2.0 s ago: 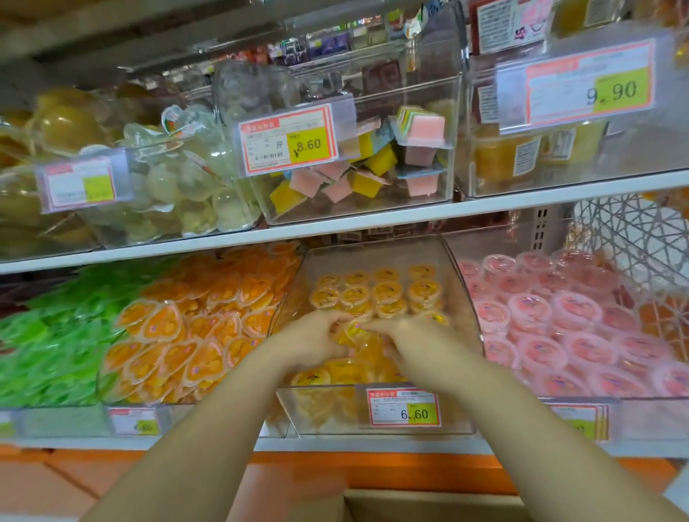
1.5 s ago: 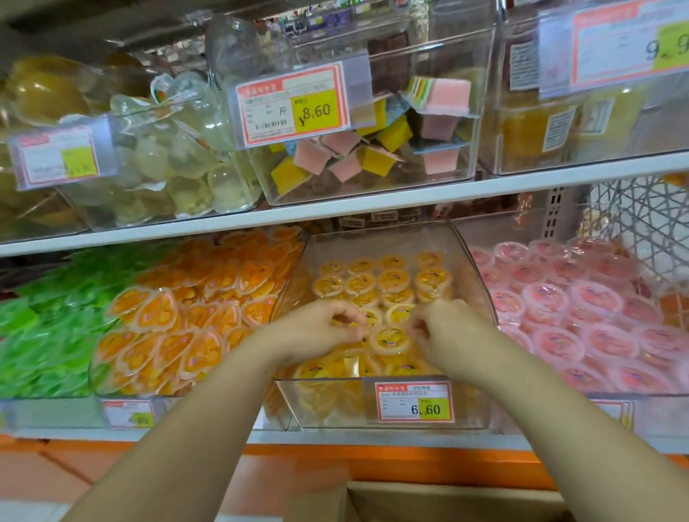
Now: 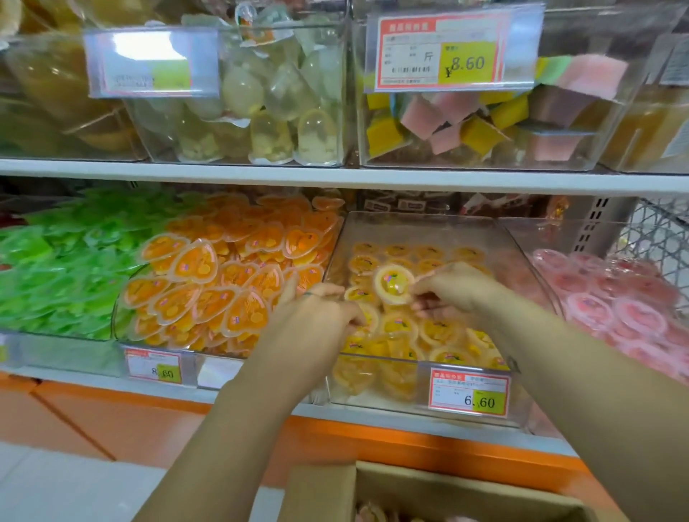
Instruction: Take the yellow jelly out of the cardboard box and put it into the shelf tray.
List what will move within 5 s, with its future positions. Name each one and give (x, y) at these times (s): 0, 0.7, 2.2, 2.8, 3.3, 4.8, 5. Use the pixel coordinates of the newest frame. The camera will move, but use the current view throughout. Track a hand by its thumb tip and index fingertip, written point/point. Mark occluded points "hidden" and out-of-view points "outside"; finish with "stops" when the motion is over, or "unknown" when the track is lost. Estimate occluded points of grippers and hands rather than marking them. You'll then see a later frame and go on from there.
yellow jelly cup: (394, 283) (357, 286) hidden hidden (361, 287) stops
yellow jelly cup: hidden (362, 321) (400, 290) stops
yellow jelly cup: hidden hidden hidden (404, 327) (423, 287) (438, 294) (447, 303)
left hand: (361, 312)/(369, 308) (351, 313)/(365, 311) (361, 293)/(379, 287) (394, 306)/(408, 271) (416, 299)/(417, 273) (382, 309)/(407, 289) (399, 324)/(424, 305)
right hand: (408, 294)/(410, 291) (357, 300)/(375, 302) (376, 317)/(397, 340) (419, 319)/(413, 303) (432, 303)/(437, 288) (451, 297)/(445, 285) (483, 322)/(468, 309)

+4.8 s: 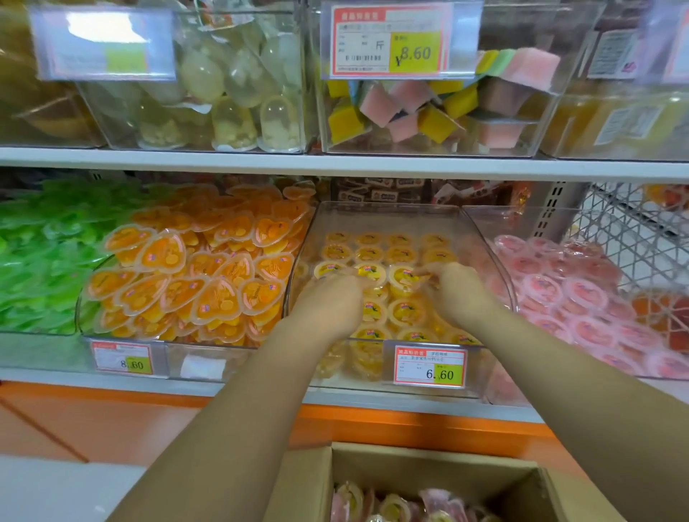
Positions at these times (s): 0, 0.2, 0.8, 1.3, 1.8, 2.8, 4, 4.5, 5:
bunch of yellow jelly cups: hidden hidden (401, 518) (397, 515) outside outside outside outside (404, 511)
bunch of yellow jelly cups: hidden hidden outside outside outside outside outside outside (506, 484)
left hand: (352, 294)/(376, 274) (363, 304)/(387, 285) outside/(400, 517) outside/(395, 495) (405, 517)/(406, 507) outside outside outside (395, 511)/(419, 464)
right hand: (418, 280)/(412, 269) (442, 299)/(429, 288) outside outside outside/(452, 512) outside outside outside (490, 513)/(490, 471)

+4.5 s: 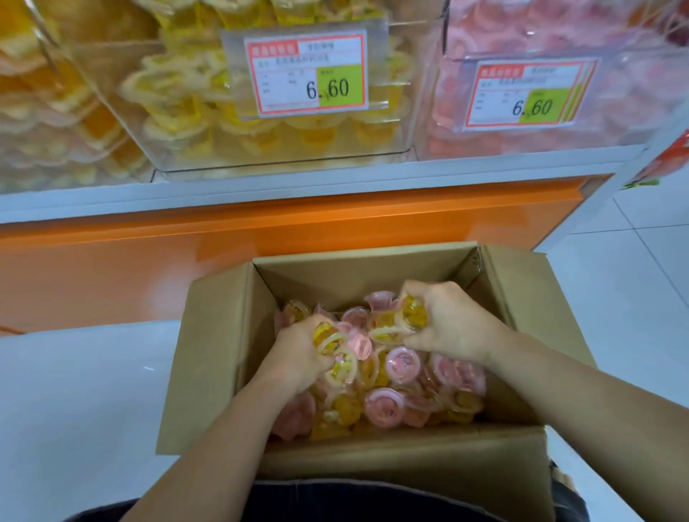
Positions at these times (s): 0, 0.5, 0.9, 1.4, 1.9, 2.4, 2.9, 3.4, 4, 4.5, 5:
bunch of yellow jelly cups: (334, 351) (231, 235) outside outside outside hidden hidden hidden hidden hidden hidden
bunch of yellow jelly cups: (402, 317) (399, 177) outside outside outside outside outside outside outside outside outside
yellow jelly cup: hidden hidden hidden hidden hidden hidden (321, 59) (321, 59) (321, 59) (330, 51) outside
left hand: (333, 359)/(339, 331) (243, 255)/(266, 180) outside (178, 28)/outside outside outside outside outside outside (346, 27)/outside outside
right hand: (398, 342)/(404, 319) (375, 223)/(378, 168) outside (236, 16)/outside outside outside outside outside outside outside outside

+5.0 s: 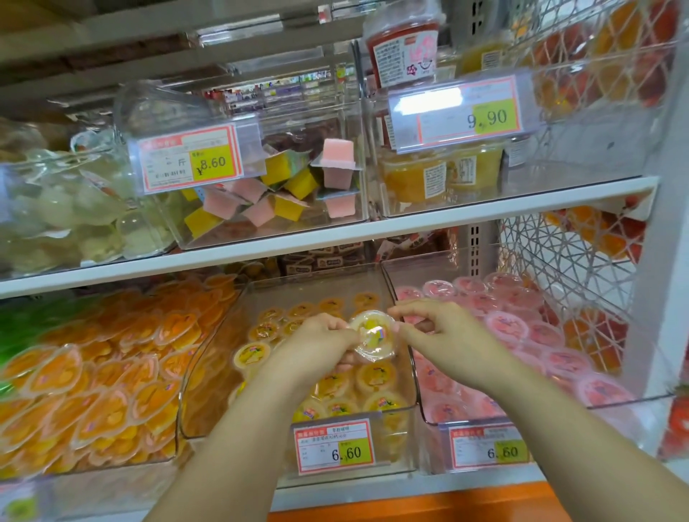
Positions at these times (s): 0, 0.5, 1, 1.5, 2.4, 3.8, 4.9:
yellow jelly cup: (374, 335) (376, 326) (375, 363) (367, 362) stops
yellow jelly cup: hidden hidden hidden (330, 384) (321, 372) hidden hidden
yellow jelly cup: hidden hidden hidden hidden hidden (273, 369) (224, 376)
left hand: (362, 335)/(358, 331) (375, 329)/(366, 315) (359, 355)/(360, 349) (327, 333)/(331, 341) (278, 362)/(281, 366) (254, 358)/(288, 325) (203, 351)/(228, 342)
right hand: (385, 321)/(376, 313) (383, 331)/(372, 302) (387, 337)/(381, 297) (381, 326)/(375, 297) (327, 349)/(327, 354) (272, 394)/(270, 363) (212, 403)/(233, 351)

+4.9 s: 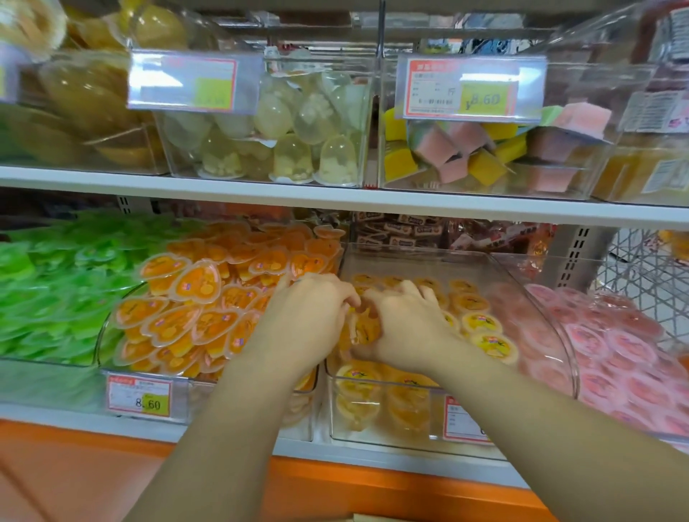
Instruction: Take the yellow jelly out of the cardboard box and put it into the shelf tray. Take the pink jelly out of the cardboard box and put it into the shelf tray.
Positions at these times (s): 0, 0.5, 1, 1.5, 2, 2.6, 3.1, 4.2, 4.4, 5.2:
right hand: (338, 349)/(355, 304) (345, 349)/(332, 306) (363, 349)/(353, 304) (396, 346)/(389, 319) (467, 362)/(443, 332) (488, 352)/(440, 332) (575, 500)/(545, 475) outside outside outside

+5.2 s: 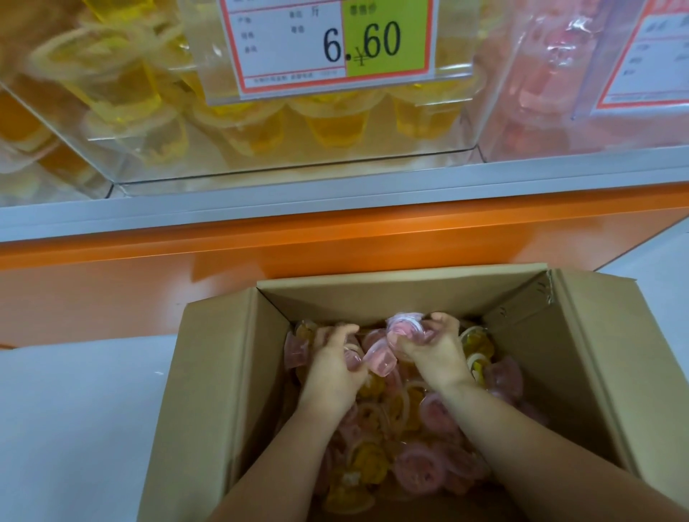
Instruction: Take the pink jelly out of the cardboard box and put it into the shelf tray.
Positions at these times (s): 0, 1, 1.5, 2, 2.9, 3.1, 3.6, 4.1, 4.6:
bunch of pink jelly cups: (369, 356) (358, 352) (359, 346) (397, 353) hidden hidden hidden hidden hidden
bunch of pink jelly cups: (408, 330) (386, 332) (388, 334) (437, 334) hidden hidden hidden hidden outside
left hand: (366, 363)/(361, 326) (376, 363)/(379, 351) (379, 361)/(365, 314) (432, 372)/(416, 305) unknown
right hand: (390, 338)/(424, 315) (367, 344)/(367, 324) (370, 354)/(377, 325) (412, 369)/(409, 308) unknown

